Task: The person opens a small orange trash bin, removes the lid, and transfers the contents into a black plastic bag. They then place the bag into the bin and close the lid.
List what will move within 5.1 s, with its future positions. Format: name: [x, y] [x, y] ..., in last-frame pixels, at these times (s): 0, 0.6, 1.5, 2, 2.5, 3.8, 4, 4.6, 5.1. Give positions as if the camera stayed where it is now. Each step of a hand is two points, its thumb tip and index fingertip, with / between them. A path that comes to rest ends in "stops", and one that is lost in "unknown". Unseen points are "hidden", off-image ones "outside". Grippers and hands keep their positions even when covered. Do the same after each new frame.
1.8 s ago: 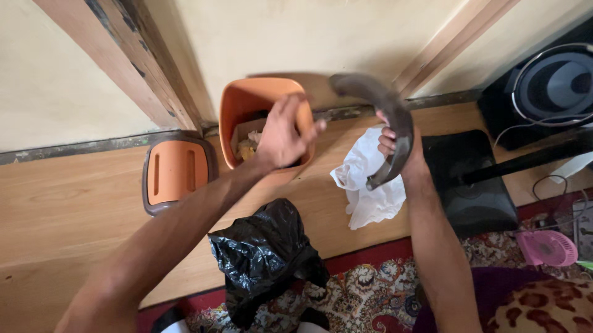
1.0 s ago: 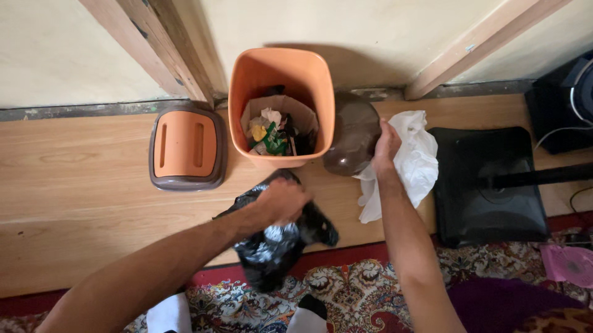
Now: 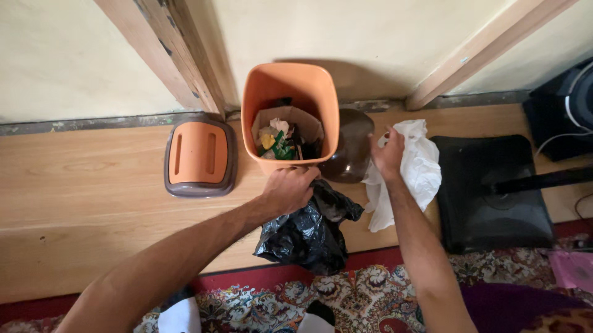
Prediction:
dark brown plastic bin rim piece: [351, 146] [358, 150] [349, 135] [338, 172] stops
black plastic bag: [304, 231] [318, 245] [295, 246] [287, 243] [258, 251] [126, 158] [146, 143] [142, 150] [155, 143]
left hand: [309, 191]/[314, 177] [316, 196]/[323, 181] [296, 194]/[302, 180] [286, 195]/[293, 183] [272, 165]/[281, 154] [120, 104]/[120, 72] [118, 94]/[115, 57] [145, 150]/[151, 131] [175, 147]/[121, 43]
right hand: [370, 137]/[387, 128] [360, 149]/[373, 128] [331, 158]/[327, 149] [342, 150]/[340, 139] [322, 161]/[327, 127] [250, 69]/[240, 57] [245, 55]/[233, 40] [228, 50]/[226, 38] [204, 111]/[197, 82]

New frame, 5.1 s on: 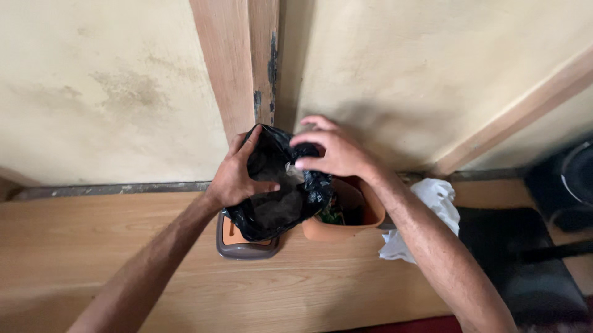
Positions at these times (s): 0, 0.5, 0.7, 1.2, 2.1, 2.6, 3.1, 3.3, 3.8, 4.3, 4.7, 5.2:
black plastic bag: [276, 188] [290, 186] [291, 183] [275, 200] [277, 198] [279, 194] [281, 180] [298, 172] [296, 182] [296, 182] [307, 181] [305, 180]
clear and yellow wrapper scrap: [322, 203] [322, 203] [322, 203] [322, 203] [324, 198] [326, 195] [334, 160] [329, 168] [296, 179] [286, 194] hidden hidden
left hand: [277, 193]/[255, 123] [295, 205]/[279, 143] [301, 211]/[275, 143] [278, 207]/[224, 168] [278, 198]/[235, 166] [275, 195]/[239, 157] [281, 178]/[244, 129] [287, 172]/[245, 121] [266, 174]/[251, 144] [290, 172]/[229, 141] [308, 198]/[253, 141] [286, 195]/[258, 143]
right hand: [300, 168]/[295, 147] [318, 139]/[309, 136] [300, 149]/[297, 128] [307, 167]/[302, 157] [322, 216]/[321, 208] [330, 193]/[323, 187] [343, 162]/[337, 153] [334, 170]/[328, 161] [314, 194]/[295, 176] [327, 180]/[311, 184] [332, 181]/[306, 145] [335, 164]/[319, 121]

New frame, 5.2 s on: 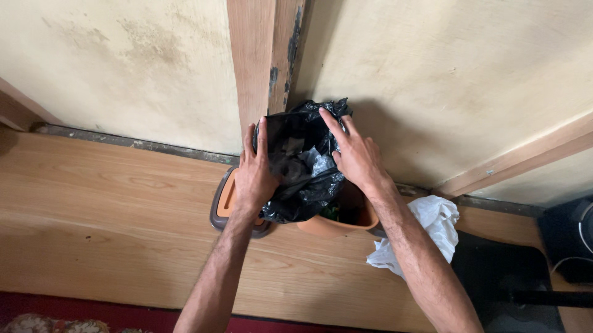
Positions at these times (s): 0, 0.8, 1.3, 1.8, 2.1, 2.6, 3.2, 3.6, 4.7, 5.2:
black plastic bag: [299, 165] [308, 162] [252, 205] [248, 207] [250, 205] [252, 206] [259, 201] [263, 197] [271, 193] [262, 187]
folded tan cardboard piece: [352, 175] [352, 175] [352, 175] [352, 175] [339, 165] [347, 165] [370, 159] [380, 165] [369, 172] [325, 168]
left hand: [279, 176]/[259, 119] [301, 189]/[307, 140] [262, 199]/[273, 147] [278, 187]/[282, 146] [271, 180]/[275, 179] [257, 186]/[264, 172] [267, 183]/[275, 156] [272, 179]/[275, 152] [279, 183]/[284, 139] [293, 201]/[290, 132]
right hand: [333, 155]/[324, 108] [332, 143]/[323, 106] [329, 156]/[326, 153] [340, 177]/[327, 169] [338, 172]/[326, 171] [346, 179]/[333, 165] [360, 165]/[339, 153] [369, 160]/[350, 153] [371, 138]/[365, 138] [338, 143]/[327, 138]

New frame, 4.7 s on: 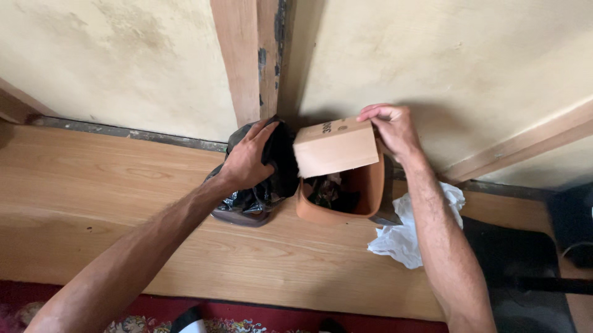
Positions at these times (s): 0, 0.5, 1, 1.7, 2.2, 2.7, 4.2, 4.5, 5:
black plastic bag: [262, 178] [251, 171] [240, 176] [249, 174] [258, 165] [257, 161] [265, 178] stops
folded tan cardboard piece: [335, 148] [295, 139] [267, 138] [239, 120] [236, 134] [250, 153] [261, 167] [261, 165] [273, 169]
left hand: [271, 168]/[275, 121] [284, 186]/[279, 114] [267, 159]/[265, 118] [254, 141]/[237, 104] [241, 155]/[230, 116] [245, 168]/[243, 144] [244, 172]/[244, 165] [255, 191]/[246, 150] [258, 170]/[249, 137]
right hand: [368, 120]/[361, 120] [332, 126]/[321, 121] [301, 131]/[293, 121] [301, 153]/[298, 141] [310, 127]/[307, 132] [310, 127]/[304, 130] [316, 140]/[315, 146] [323, 137]/[323, 138] [321, 134]/[323, 140]

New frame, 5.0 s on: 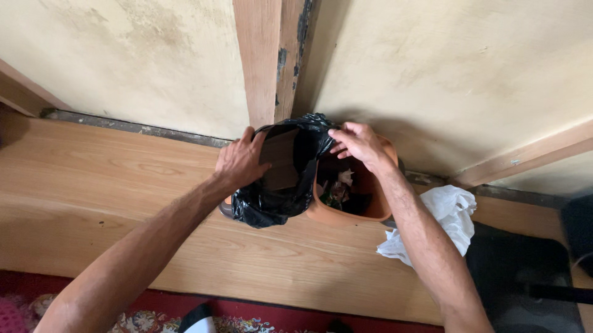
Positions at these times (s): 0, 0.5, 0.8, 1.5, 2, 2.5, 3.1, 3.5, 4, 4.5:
black plastic bag: [278, 174] [279, 175] [281, 174] [283, 176] [281, 176] [279, 179] [277, 181] [271, 183] [267, 186] [265, 184]
curved dark brown strip: hidden hidden hidden hidden hidden [341, 161] [355, 142] [344, 131] [299, 156] [276, 164]
left hand: [270, 167]/[262, 133] [275, 173]/[267, 134] [277, 168]/[269, 133] [280, 167]/[273, 132] [281, 167]/[273, 128] [282, 165]/[273, 127] [281, 163]/[277, 122] [272, 162]/[280, 119] [259, 164]/[279, 118] [245, 166]/[273, 119]
right hand: [333, 132]/[335, 138] [334, 159]/[340, 157] [345, 166]/[344, 152] [344, 172]/[347, 164] [346, 162]/[345, 164] [360, 158]/[356, 153] [385, 133]/[384, 125] [391, 128]/[388, 116] [332, 153]/[330, 147] [292, 178]/[291, 171]

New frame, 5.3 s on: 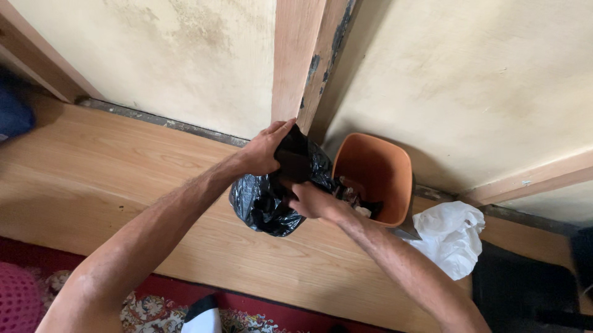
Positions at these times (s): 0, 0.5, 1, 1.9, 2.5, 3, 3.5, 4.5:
black plastic bag: [278, 185] [285, 181] [290, 181] [286, 183] [297, 165] [302, 167] [300, 160] [299, 158]
folded tan cardboard piece: [295, 166] [295, 166] [305, 165] [288, 173] [300, 154] [307, 159] [309, 147] [309, 147]
left hand: [272, 163]/[292, 115] [273, 157]/[283, 123] [277, 191]/[287, 163] [263, 173]/[264, 145] [271, 180]/[278, 134] [279, 183]/[291, 145] [330, 183]/[333, 173] [343, 193]/[345, 170]
right hand: [295, 204]/[286, 189] [280, 195]/[278, 180] [273, 190]/[276, 179] [314, 161]/[307, 149] [331, 134]/[330, 132] [337, 138]/[337, 135] [362, 147]/[369, 147] [351, 196]/[350, 189]

